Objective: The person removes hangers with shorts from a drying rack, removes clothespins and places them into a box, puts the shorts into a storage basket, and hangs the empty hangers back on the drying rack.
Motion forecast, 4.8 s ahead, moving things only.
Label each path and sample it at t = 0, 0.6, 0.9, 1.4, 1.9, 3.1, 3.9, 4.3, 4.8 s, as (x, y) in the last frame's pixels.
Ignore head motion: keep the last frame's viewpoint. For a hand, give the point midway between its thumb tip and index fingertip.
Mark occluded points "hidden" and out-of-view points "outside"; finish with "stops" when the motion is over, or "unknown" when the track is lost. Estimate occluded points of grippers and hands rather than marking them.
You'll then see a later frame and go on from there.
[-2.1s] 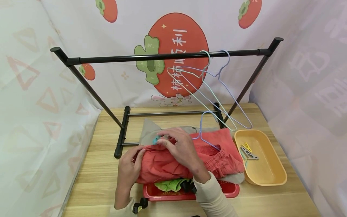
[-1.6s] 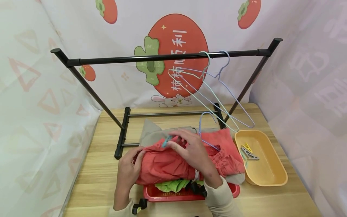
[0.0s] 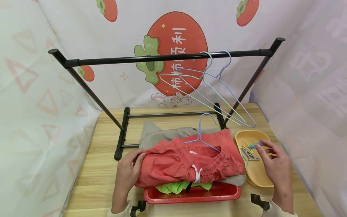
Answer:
teal clothespin: (255, 145) (251, 161) (251, 161) hidden hidden hidden hidden hidden hidden
left hand: (145, 155) (144, 155) (145, 155) (144, 155) (144, 155) (145, 155) (148, 155) (151, 156) (155, 157)
right hand: (260, 144) (263, 148) (259, 149) (241, 151) (228, 155) (227, 159) (227, 154) (226, 152) (225, 152)

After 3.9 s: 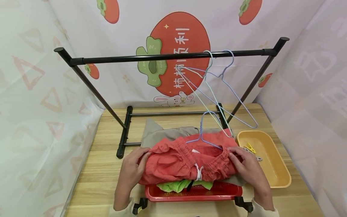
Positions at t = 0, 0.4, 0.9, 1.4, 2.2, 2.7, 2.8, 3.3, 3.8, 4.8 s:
blue wire hanger: (201, 139) (199, 139) (197, 140) (196, 142) (193, 142) (186, 140) (185, 140) (181, 139) (180, 142) (185, 141)
left hand: (150, 154) (153, 155) (157, 156) (161, 154) (160, 155) (153, 154) (153, 154) (149, 155) (148, 158) (153, 158)
right hand: (229, 154) (228, 152) (226, 152) (224, 152) (229, 152) (234, 150) (235, 150) (240, 152) (239, 153) (229, 155)

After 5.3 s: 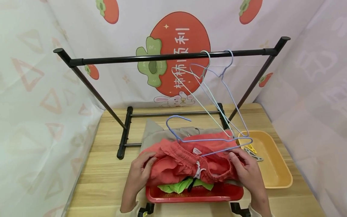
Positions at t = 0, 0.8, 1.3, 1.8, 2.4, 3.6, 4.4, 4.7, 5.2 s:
coral red shorts: (191, 160) (189, 159) (190, 159) (189, 160) (188, 161) (186, 167) stops
blue wire hanger: (188, 142) (178, 136) (182, 136) (179, 139) (184, 138) (206, 124) (213, 124) (210, 125) (196, 129)
left hand: (156, 158) (151, 157) (155, 159) (156, 163) (160, 166) (162, 167) (163, 167) (164, 170) (166, 174)
right hand: (229, 154) (216, 153) (194, 151) (169, 150) (170, 153) (206, 142) (221, 148) (218, 148) (203, 147)

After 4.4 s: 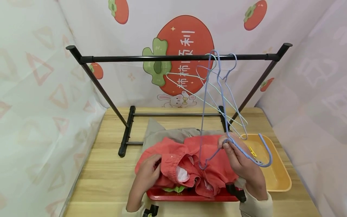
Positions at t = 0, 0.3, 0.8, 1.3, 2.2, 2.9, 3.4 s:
blue wire hanger: (215, 124) (212, 125) (198, 128) (192, 123) (183, 110) (181, 108) hidden
left hand: (163, 164) (165, 167) (167, 171) stops
right hand: (221, 146) (218, 147) (204, 145) (196, 129) (181, 98) (177, 94) unknown

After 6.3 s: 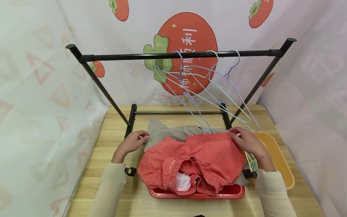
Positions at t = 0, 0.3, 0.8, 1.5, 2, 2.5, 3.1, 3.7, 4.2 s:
khaki gray shorts: (179, 133) (180, 132) (180, 132) (180, 132) (180, 133) (181, 132) (184, 131) (192, 132) (192, 133)
left hand: (148, 138) (150, 137) (152, 135) (152, 134) (153, 133) (152, 128) (157, 125) (169, 136) (179, 157)
right hand: (230, 134) (233, 133) (232, 136) (230, 134) (229, 132) (230, 130) (231, 128) (227, 137) (219, 151)

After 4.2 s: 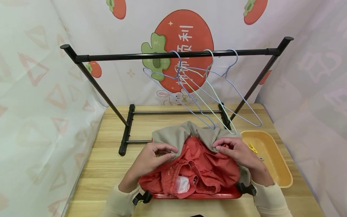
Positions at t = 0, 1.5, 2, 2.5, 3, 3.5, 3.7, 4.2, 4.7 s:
left hand: (176, 155) (171, 174) (170, 165) (170, 164) (170, 163) (162, 161) (159, 161) (161, 166) (165, 168)
right hand: (217, 149) (213, 158) (212, 151) (212, 151) (213, 152) (225, 158) (226, 157) (224, 161) (214, 162)

